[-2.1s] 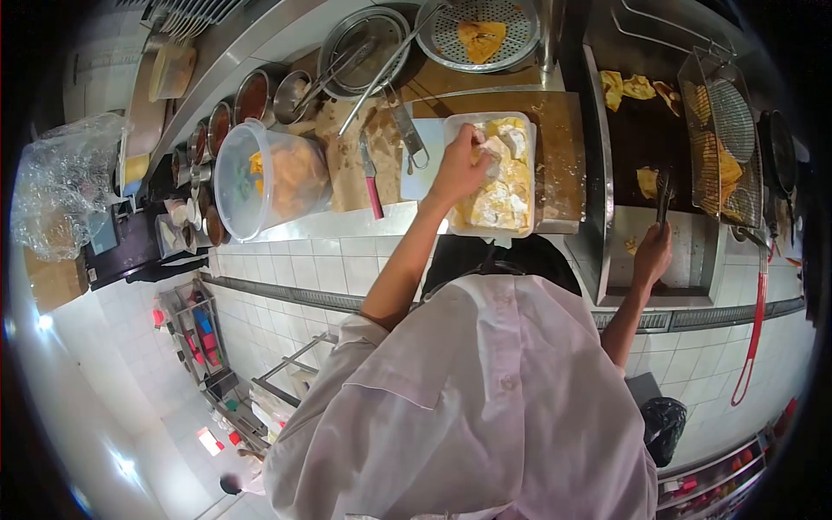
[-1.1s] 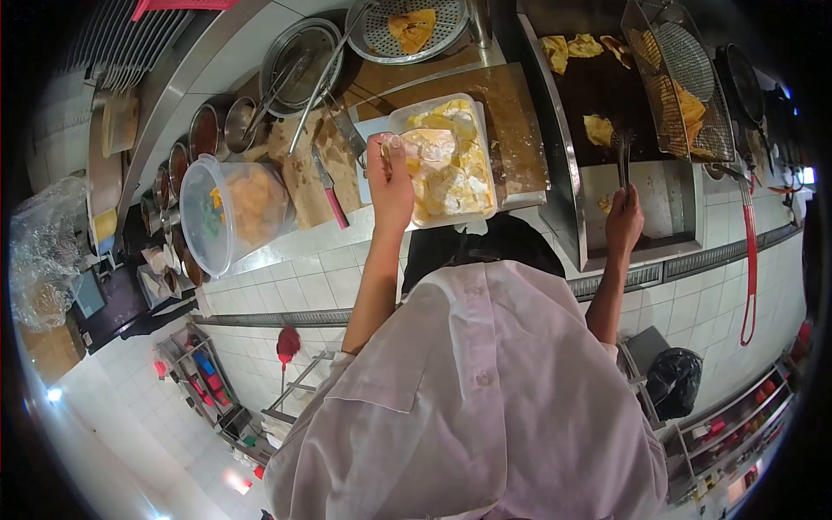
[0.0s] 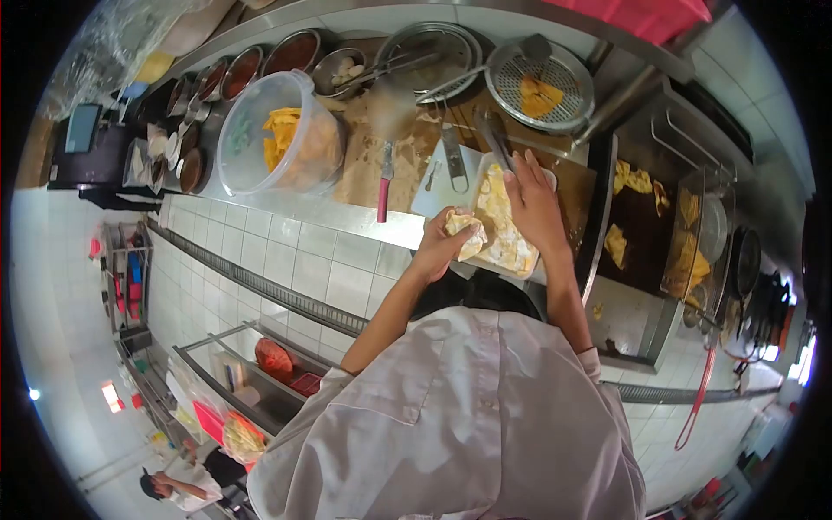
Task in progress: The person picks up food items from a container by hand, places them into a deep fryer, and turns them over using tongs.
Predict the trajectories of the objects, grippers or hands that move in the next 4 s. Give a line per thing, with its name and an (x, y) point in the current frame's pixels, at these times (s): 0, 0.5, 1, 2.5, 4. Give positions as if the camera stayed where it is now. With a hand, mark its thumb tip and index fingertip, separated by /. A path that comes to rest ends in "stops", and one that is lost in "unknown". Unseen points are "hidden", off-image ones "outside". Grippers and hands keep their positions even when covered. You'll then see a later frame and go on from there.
long metal tongs: (498, 140) (471, 114) (471, 114) (611, 363) (609, 323)
yellow wonton: (465, 234) (398, 245) (390, 226) (663, 224) (663, 224)
left hand: (475, 228)/(471, 216) (397, 237)/(390, 224) (380, 217)/(378, 205) (624, 237)/(625, 233) (581, 216)/(579, 205)
right hand: (512, 175)/(517, 157) (350, 98)/(345, 83) (360, 60)/(362, 47) (591, 388)/(595, 381) (598, 363)/(610, 356)

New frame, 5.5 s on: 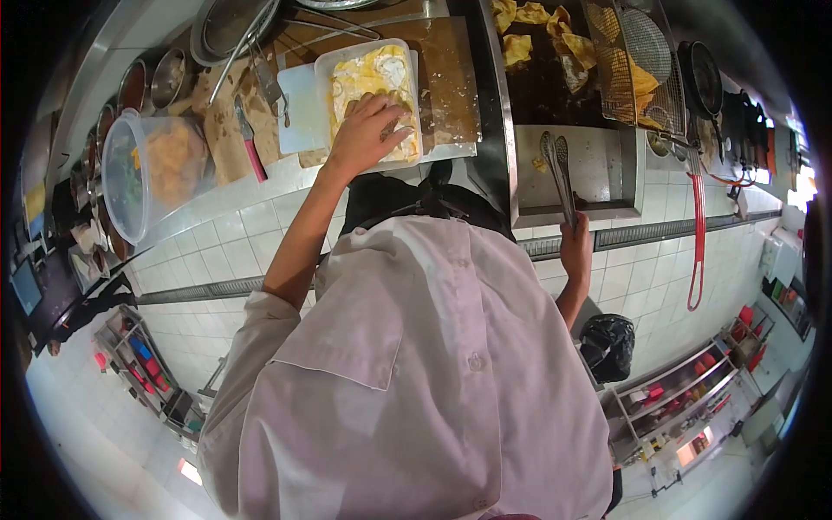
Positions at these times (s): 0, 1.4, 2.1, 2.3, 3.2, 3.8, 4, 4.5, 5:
long metal tongs: (562, 179) (558, 166) (558, 171) (558, 170) (563, 177) (566, 149) (560, 104) (546, 117) (543, 61)
yellow wonton: (383, 120) (361, 114) (366, 121) (376, 113) (550, 76) (550, 76) (550, 76) (550, 92) (522, 80)
left hand: (404, 133)/(404, 113) (339, 113)/(343, 106) (362, 111)/(355, 109) (365, 101)/(363, 98) (450, 81)/(452, 71) (373, 127)/(363, 99) stops
right hand: (565, 223)/(574, 214) (564, 209)/(575, 196) (561, 213)/(573, 202) (560, 214)/(572, 202) (563, 222)/(574, 211) (576, 189)/(581, 186) (569, 140)/(576, 137) (548, 145)/(557, 141) (547, 84)/(557, 85)

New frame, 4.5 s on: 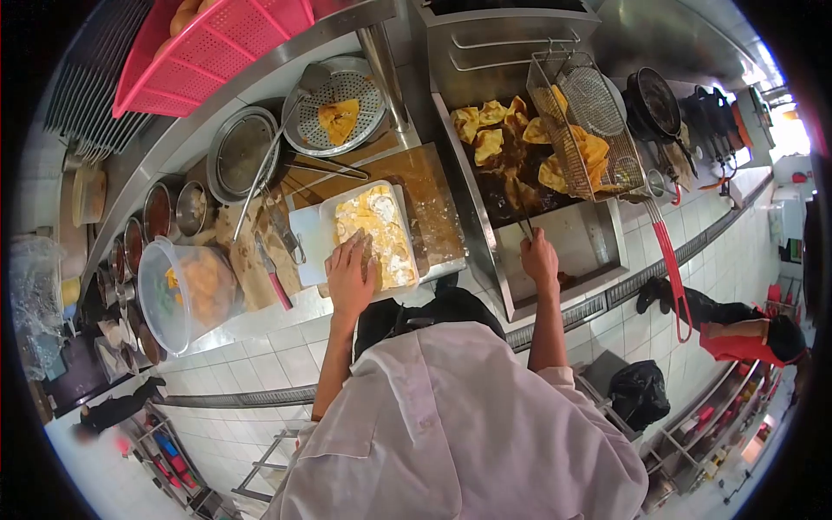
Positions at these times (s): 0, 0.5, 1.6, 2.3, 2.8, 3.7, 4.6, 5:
long metal tongs: (520, 214) (507, 163) (510, 172) (499, 164) (504, 136) (529, 204) (540, 202) (540, 168)
yellow wonton: (517, 192) (492, 188) stops
left hand: (372, 263)/(365, 240) (373, 261)/(368, 241) (374, 262)/(367, 242) (373, 263)/(367, 244) (370, 264)/(365, 246) (371, 262)/(366, 245) (388, 255)/(380, 238) (385, 267)/(379, 252)
right hand: (527, 240)/(535, 233) (515, 185)/(524, 181) (511, 192)/(518, 185) (507, 193)/(501, 200) (507, 155)/(500, 159) (536, 232)/(531, 241) (546, 216)/(533, 220) (543, 177)/(536, 175)

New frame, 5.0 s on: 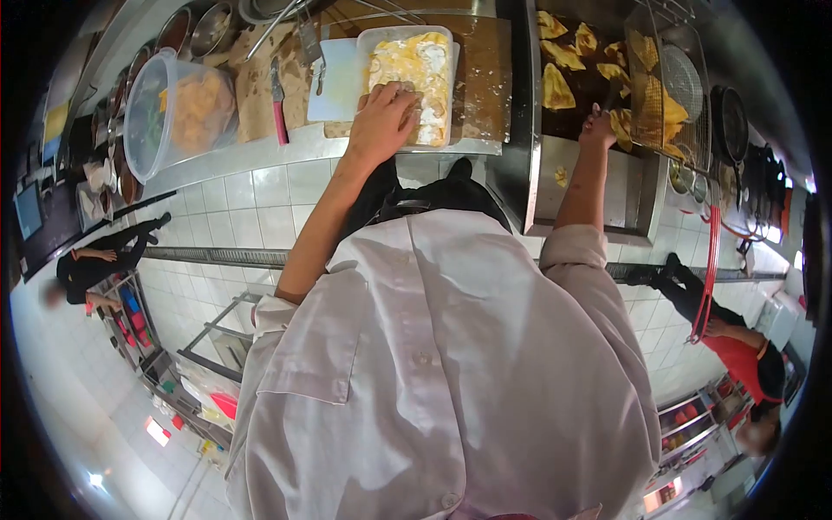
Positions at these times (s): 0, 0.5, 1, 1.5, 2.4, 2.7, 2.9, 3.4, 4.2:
long metal tongs: (607, 101) (591, 125) (593, 108) (597, 130) (592, 137) (594, 100) (574, 89) (540, 66) (579, 126)
yellow wonton: (614, 77) (597, 77) (594, 72) (618, 77) stops
yellow wonton: (556, 87) (556, 87) (556, 87) (556, 87) (556, 87) (556, 87) (556, 87) (556, 87) (585, 93)
yellow wonton: hidden hidden (412, 101) (399, 90) (404, 81) (466, 98) (481, 104) (461, 107) (468, 66)
left hand: (414, 116)/(414, 98) (425, 109)/(416, 91) (422, 102)/(410, 93) (393, 78)/(390, 76) (387, 77)/(388, 78) (443, 77)/(447, 81) (470, 83)/(472, 82) (444, 85)/(459, 84) (479, 60)/(479, 47)
right hand: (607, 111)/(601, 107) (584, 150)/(595, 150) (595, 123)/(602, 124) (592, 161)/(598, 161) (592, 179)/(575, 179) (554, 137)/(542, 144) (515, 124)/(522, 127) (491, 113)/(508, 120) (579, 154)/(584, 161)

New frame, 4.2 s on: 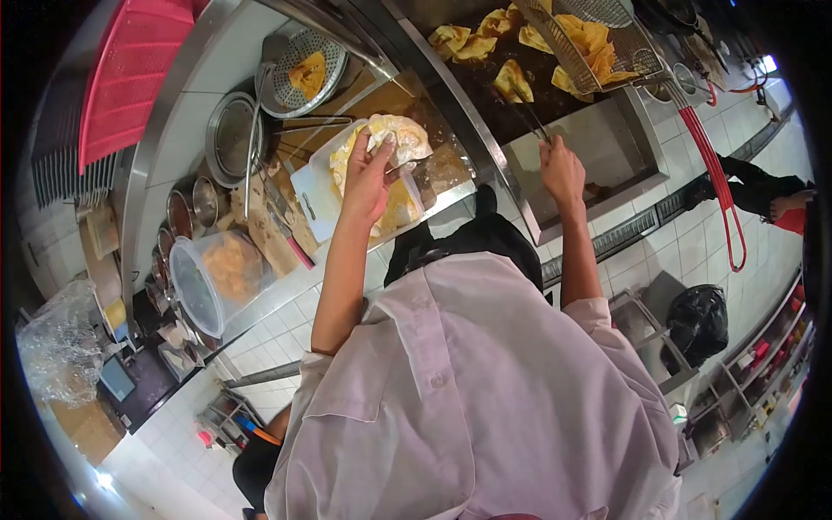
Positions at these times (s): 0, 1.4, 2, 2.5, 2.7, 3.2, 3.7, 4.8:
long metal tongs: (526, 117) (561, 142) (526, 126) (516, 107) (531, 130) (522, 105) (507, 100) (524, 110)
yellow wonton: (398, 138) (514, 104) (514, 108) (495, 99) (492, 95) (484, 84) (489, 74) (493, 86)
left hand: (390, 141)/(385, 127) (372, 194)/(361, 175) stops
right hand: (542, 143)/(552, 145) (580, 182)/(586, 172) (549, 158)/(556, 147) (543, 142)/(551, 137) (555, 159)/(562, 154) (538, 129)/(547, 123) (526, 123)/(539, 117) (533, 135)/(542, 129)

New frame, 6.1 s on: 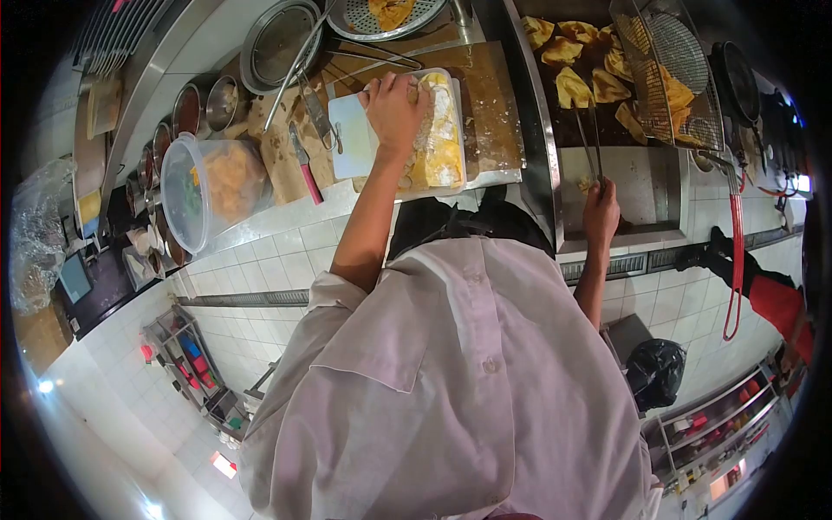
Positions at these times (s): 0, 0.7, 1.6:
yellow wonton: (419, 94) (419, 95) (418, 136)
left hand: (419, 90)/(411, 83) (425, 90)/(414, 79) (416, 134)/(407, 121)

